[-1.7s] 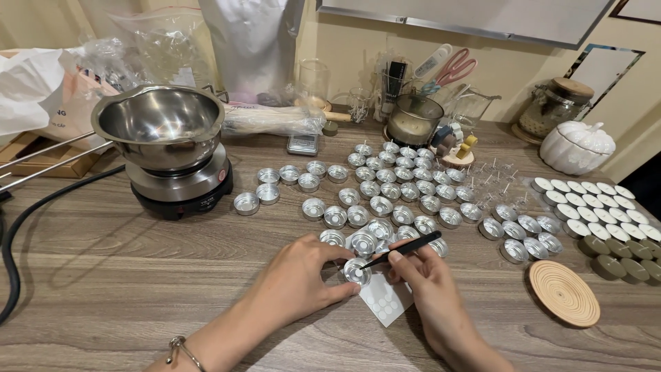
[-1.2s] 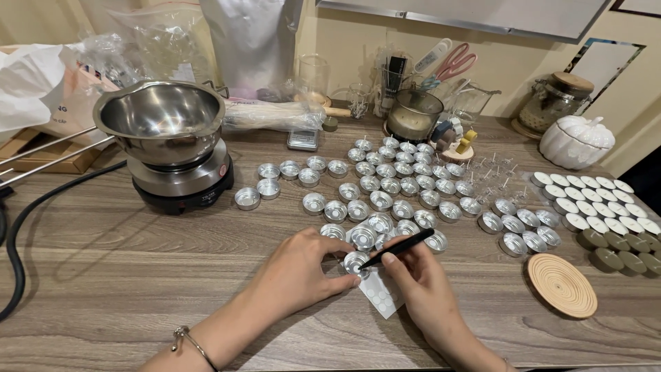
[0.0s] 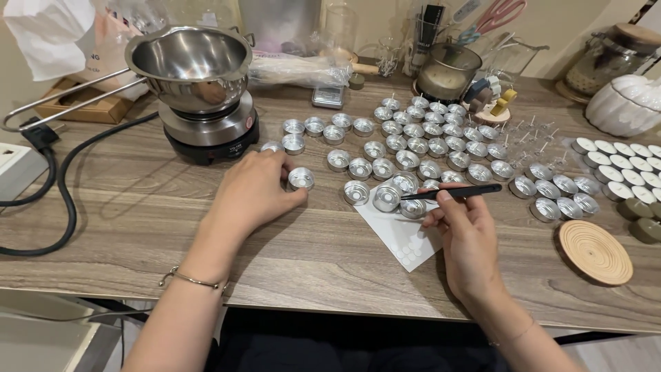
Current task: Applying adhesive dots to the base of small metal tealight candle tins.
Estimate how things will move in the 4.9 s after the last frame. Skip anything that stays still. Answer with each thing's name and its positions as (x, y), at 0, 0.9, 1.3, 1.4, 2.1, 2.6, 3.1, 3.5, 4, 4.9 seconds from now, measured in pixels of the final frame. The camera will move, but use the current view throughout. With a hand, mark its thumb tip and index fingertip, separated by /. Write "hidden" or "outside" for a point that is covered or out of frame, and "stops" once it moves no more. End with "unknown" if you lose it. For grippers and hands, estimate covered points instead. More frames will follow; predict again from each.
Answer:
black tweezers: (454, 192) (443, 199) (428, 213) (429, 212) (432, 210) (427, 207) (430, 208) (439, 206) (448, 202) (435, 218)
metal tealight tin: (301, 179) (330, 183) stops
metal tealight tin: (356, 192) (383, 215) (371, 221) (373, 223) (380, 226) (381, 230) (378, 230) (341, 196) (335, 198) (335, 198)
metal tealight tin: (293, 144) (293, 144) (293, 144) (293, 144) (293, 144) (293, 144) (293, 144) (293, 144) (296, 139) (383, 229)
left hand: (304, 190)/(289, 171) (377, 234)/(377, 220) (379, 240)/(376, 210) (381, 239)/(377, 204) (388, 249)/(384, 208) (389, 255)/(383, 206) (383, 252)/(384, 205) (347, 214)/(352, 161) (316, 147)/(311, 140) (380, 253)/(384, 216)
right hand: (444, 195)/(442, 191) (433, 207)/(429, 197) (417, 225)/(414, 215) (418, 225)/(414, 214) (421, 222)/(417, 212) (412, 218)/(413, 209) (414, 219)/(414, 208) (426, 211)/(426, 202) (433, 208)/(435, 199) (426, 228)/(421, 219)

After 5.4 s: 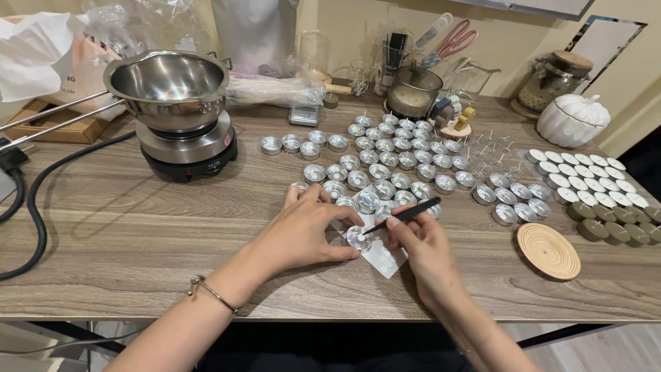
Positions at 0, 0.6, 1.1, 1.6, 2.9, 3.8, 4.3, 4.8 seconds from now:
black tweezers: (404, 215) (395, 218) (421, 214) (417, 214) (415, 228) (396, 214) (417, 211) (417, 209)
metal tealight tin: (358, 238) (357, 237) (277, 173) (295, 183) stops
metal tealight tin: (271, 145) (271, 145) (271, 145) (268, 145) (357, 240) (359, 239) (348, 210) (286, 164)
left hand: (355, 261)/(358, 227) (354, 260)/(358, 225) (292, 189)/(277, 164) (265, 166)/(264, 145) (362, 262)/(357, 205) (362, 261)/(356, 210) (356, 238)/(347, 191) (291, 171)/(269, 144)
right hand: (392, 223)/(392, 217) (381, 230)/(382, 220) (410, 219)/(412, 211) (406, 220)/(406, 212) (405, 240)/(402, 228) (382, 226)/(383, 217) (407, 216)/(405, 207) (408, 214)/(407, 206)

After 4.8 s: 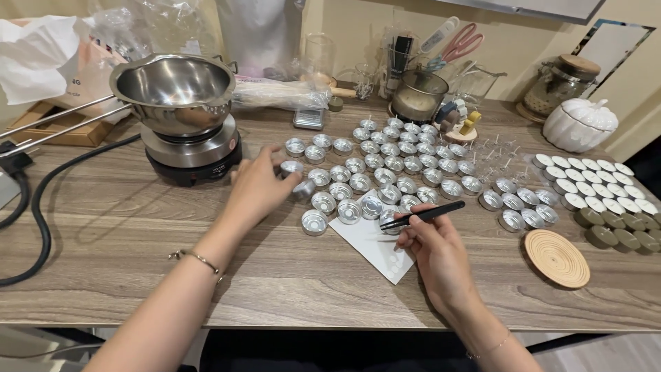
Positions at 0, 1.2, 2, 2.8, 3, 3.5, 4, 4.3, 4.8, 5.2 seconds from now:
black tweezers: (424, 215) (438, 219) (433, 231) (411, 221) (408, 225) (440, 213) (445, 218) (455, 218) stops
metal tealight tin: (294, 147) (374, 245) (374, 246) (374, 247) (374, 245) (280, 195) (286, 201) stops
metal tealight tin: (314, 154) (314, 154) (314, 154) (314, 154) (314, 154) (314, 154) (314, 154) (314, 154) (314, 154) (338, 192)
left hand: (297, 175)/(275, 148) (372, 261)/(368, 238) (377, 268)/(372, 235) (379, 268)/(372, 236) (379, 268)/(371, 234) (299, 206)/(276, 188) (339, 208)/(335, 182) (315, 157)/(314, 158) (325, 174)/(323, 141) (330, 144)/(343, 145)
right hand: (415, 220)/(414, 212) (432, 223)/(425, 217) (422, 241)/(418, 233) (398, 233)/(398, 223) (393, 240)/(393, 228) (423, 222)/(425, 208) (432, 225)/(429, 215) (443, 223)/(441, 213) stops

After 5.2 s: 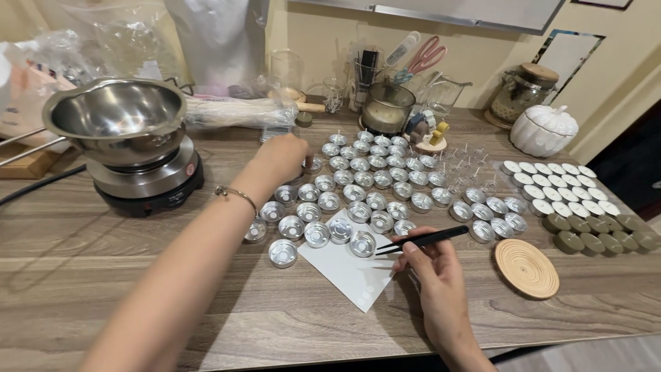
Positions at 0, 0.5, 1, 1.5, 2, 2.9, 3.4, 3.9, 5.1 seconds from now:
black tweezers: (424, 239) (438, 237) (415, 250) (408, 255) (404, 251) (408, 252) (387, 237) (382, 253) (399, 259)
metal tealight tin: (303, 214) (328, 270) (323, 277) (319, 284) (319, 284) (319, 284) (319, 284) (319, 284) (337, 279)
metal tealight tin: (312, 164) (352, 254) (341, 280) (347, 286) stops
left hand: (295, 165)/(309, 164) (332, 246)/(334, 246) (324, 283)/(338, 268) (364, 336)/(361, 302) (366, 338)/(360, 298) (367, 340)/(358, 296) (366, 341)/(357, 300) (366, 343)/(356, 299) (351, 329)/(348, 298)
right hand: (409, 246)/(411, 235) (428, 243)/(428, 232) (410, 257)/(404, 247) (400, 268)/(392, 258) (397, 264)/(390, 255) (400, 260)/(395, 252) (375, 249)/(374, 239) (368, 269)/(368, 251) (389, 274)/(385, 262)

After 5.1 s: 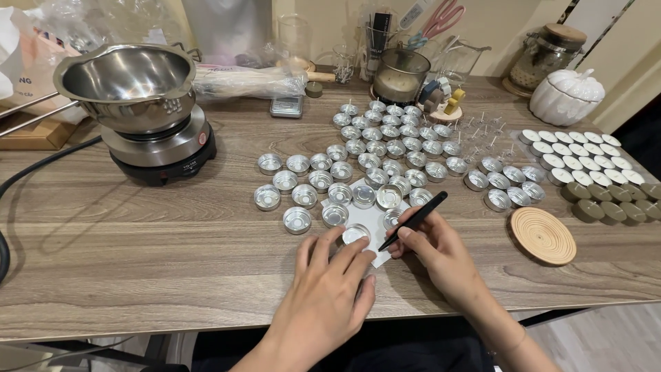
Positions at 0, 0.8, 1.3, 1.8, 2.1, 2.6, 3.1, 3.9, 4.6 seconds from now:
black tweezers: (415, 219) (415, 207) (401, 215) (420, 209) (399, 219) (425, 215) (422, 231) (413, 228) (403, 219)
metal tealight tin: (355, 236) (360, 247) (362, 246) (361, 244) (361, 240) (330, 218) (328, 196) stops
metal tealight tin: (335, 215) (335, 215) (335, 215) (335, 215) (335, 215) (347, 234) (359, 253) (358, 244) (359, 245)
left hand: (369, 280)/(366, 252) (366, 273)/(359, 244) (352, 263)/(350, 249) (352, 261)/(350, 248) (351, 257)/(351, 247) (333, 237)/(328, 224) (361, 269)/(350, 244) (362, 260)/(348, 229) (363, 261)/(349, 229)
right hand: (405, 233)/(401, 223) (409, 215)/(402, 207) (390, 228)/(388, 218) (401, 225)/(400, 212) (405, 226)/(397, 213) (409, 223)/(411, 207) (415, 234)/(403, 238) (395, 241)/(392, 236) (380, 229)/(380, 226)

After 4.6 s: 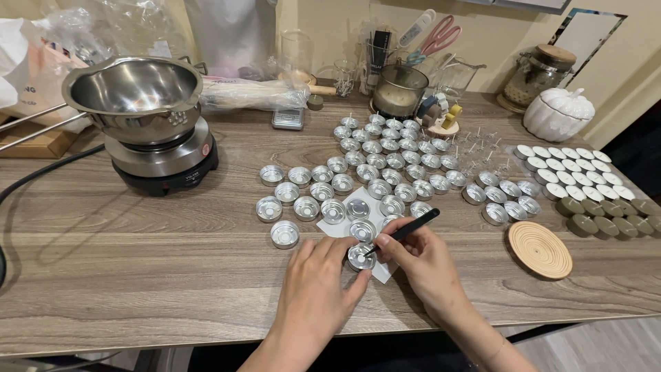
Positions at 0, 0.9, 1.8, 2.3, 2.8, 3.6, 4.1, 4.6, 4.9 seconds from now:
black tweezers: (404, 230) (473, 215) (428, 190) (406, 196) (424, 142) (421, 162) (409, 169) (406, 173) (430, 191)
metal tealight tin: (360, 256) (358, 255) (329, 260) stops
left hand: (365, 273)/(351, 240) (361, 272)/(347, 241) (327, 249)/(335, 228) (362, 207)/(350, 190) (326, 135)/(333, 121) (318, 143)/(316, 132) (342, 191)/(360, 175) (329, 172)/(345, 157) (371, 251)/(386, 211)
right hand: (382, 240)/(381, 238) (452, 215)/(442, 217) (420, 203)/(416, 194) (395, 204)/(390, 193) (408, 157)/(399, 145) (408, 168)/(404, 159) (397, 179)/(399, 171) (393, 182)/(385, 169) (410, 212)/(407, 198)

